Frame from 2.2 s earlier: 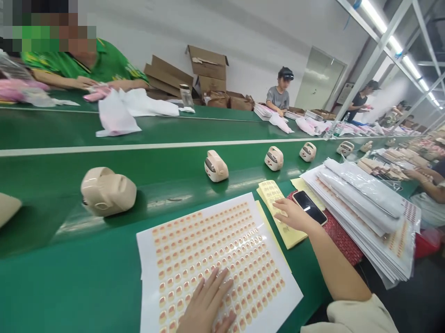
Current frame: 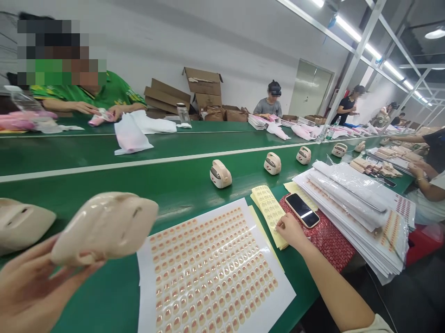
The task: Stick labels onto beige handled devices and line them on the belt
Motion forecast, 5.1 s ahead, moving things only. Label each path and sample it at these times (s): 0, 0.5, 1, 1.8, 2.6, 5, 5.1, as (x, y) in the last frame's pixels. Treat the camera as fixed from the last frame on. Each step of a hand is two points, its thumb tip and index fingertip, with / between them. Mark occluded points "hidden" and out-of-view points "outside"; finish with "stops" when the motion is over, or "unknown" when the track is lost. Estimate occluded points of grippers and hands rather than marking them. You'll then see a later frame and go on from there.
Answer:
beige handled device: hidden hidden (203, 293) outside (191, 282) hidden hidden
right hand: (279, 227)/(277, 230) (280, 223)/(277, 227) (271, 232)/(274, 234) (216, 236)/(223, 243) (202, 263)/(209, 261) (287, 211)/(287, 214) (287, 212)/(286, 214)

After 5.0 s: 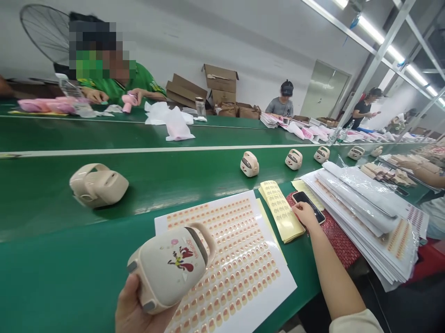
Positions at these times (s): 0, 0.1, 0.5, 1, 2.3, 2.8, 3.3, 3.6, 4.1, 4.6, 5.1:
beige handled device: hidden hidden (176, 267) (168, 265) (149, 263) (152, 263) (151, 263) (152, 261) (166, 256) (202, 259) (213, 263)
right hand: (293, 208)/(293, 212) (293, 209)/(292, 211) (275, 231)/(282, 203) (286, 217)/(285, 212) (164, 255)/(174, 257) (171, 249)/(175, 257) (160, 261)/(176, 228) (175, 248)/(176, 223) (209, 204)/(204, 209) (194, 237)/(205, 236) (211, 252)/(212, 252)

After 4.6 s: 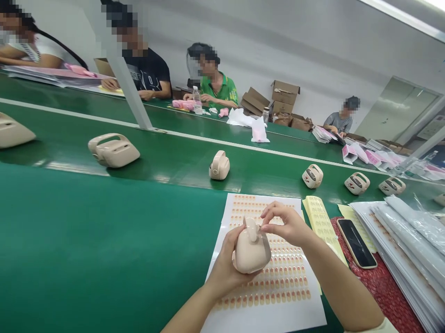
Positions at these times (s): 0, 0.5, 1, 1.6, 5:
beige handled device: (252, 248) (257, 255) (258, 256) (257, 255) (289, 175)
left hand: (257, 271)/(246, 227) (255, 276)/(253, 234) stops
right hand: (259, 227)/(264, 230) (261, 245)/(263, 245) (264, 247)/(265, 248) (269, 248)/(264, 242) (337, 239)/(333, 238)

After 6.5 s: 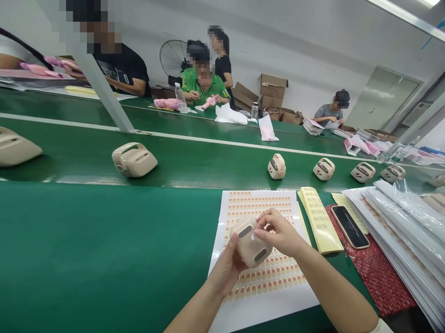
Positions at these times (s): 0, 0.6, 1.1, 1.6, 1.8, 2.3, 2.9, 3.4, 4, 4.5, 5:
beige handled device: (251, 241) (250, 240) (244, 240) (241, 243) (239, 240) (230, 231) (222, 223) (211, 225) (213, 226) (213, 226) (207, 226)
left hand: (237, 230)/(252, 226) (235, 229)/(249, 225) (233, 229)/(245, 225) (221, 230)/(235, 224) (223, 237)/(231, 223) (208, 233)/(221, 215) (201, 227)/(218, 213) (191, 228)/(210, 215) (193, 229)/(210, 217) (194, 230)/(211, 213) (188, 231)/(208, 212)
right hand: (253, 234)/(256, 235) (253, 234)/(254, 235) (256, 240)/(251, 244) (330, 218)/(330, 223) (326, 224)/(326, 226) (256, 198)/(254, 190) (250, 193)/(249, 196) (224, 221)/(231, 223) (224, 223)/(230, 228) (226, 222)/(228, 229) (223, 234)/(215, 222)

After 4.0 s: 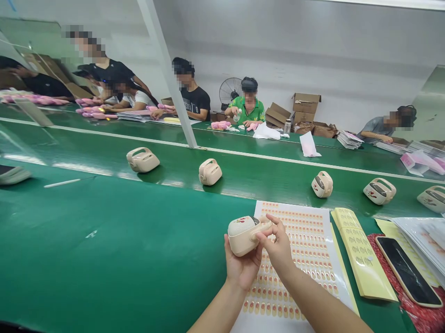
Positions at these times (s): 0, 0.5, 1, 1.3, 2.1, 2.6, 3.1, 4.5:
beige handled device: (248, 235) (247, 235) (242, 234) (245, 236) (251, 234) (248, 253) (266, 272) (266, 279)
left hand: (231, 235)/(246, 226) (232, 236)/(246, 222) (228, 235)/(245, 221) (230, 235)/(245, 223) (231, 231)/(251, 226) (250, 276)/(241, 230) (274, 310)/(260, 249) (269, 307)/(266, 255)
right hand: (257, 234)/(262, 241) (259, 234)/(261, 241) (256, 245)/(250, 231) (258, 236)/(259, 220) (278, 206)/(276, 207) (276, 205)/(277, 207) (282, 247)/(286, 252) (274, 275)/(278, 273)

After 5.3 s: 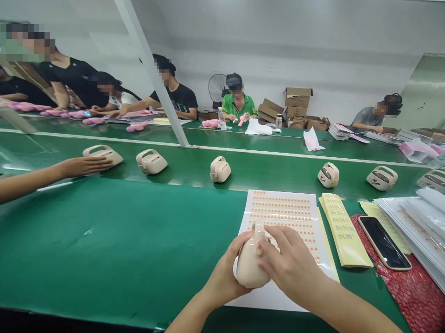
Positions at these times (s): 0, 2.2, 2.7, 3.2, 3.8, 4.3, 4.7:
beige handled device: (254, 257) (287, 174) (291, 173) stops
beige handled device: (220, 169) (220, 169) (213, 167) (177, 178) (258, 239) (264, 233) (263, 230)
right hand: (262, 257)/(257, 247) (274, 168)/(277, 162) (222, 162)/(223, 164) (236, 172)/(244, 181) (303, 238)/(305, 221) (348, 235)/(345, 237) (352, 235)/(350, 237)

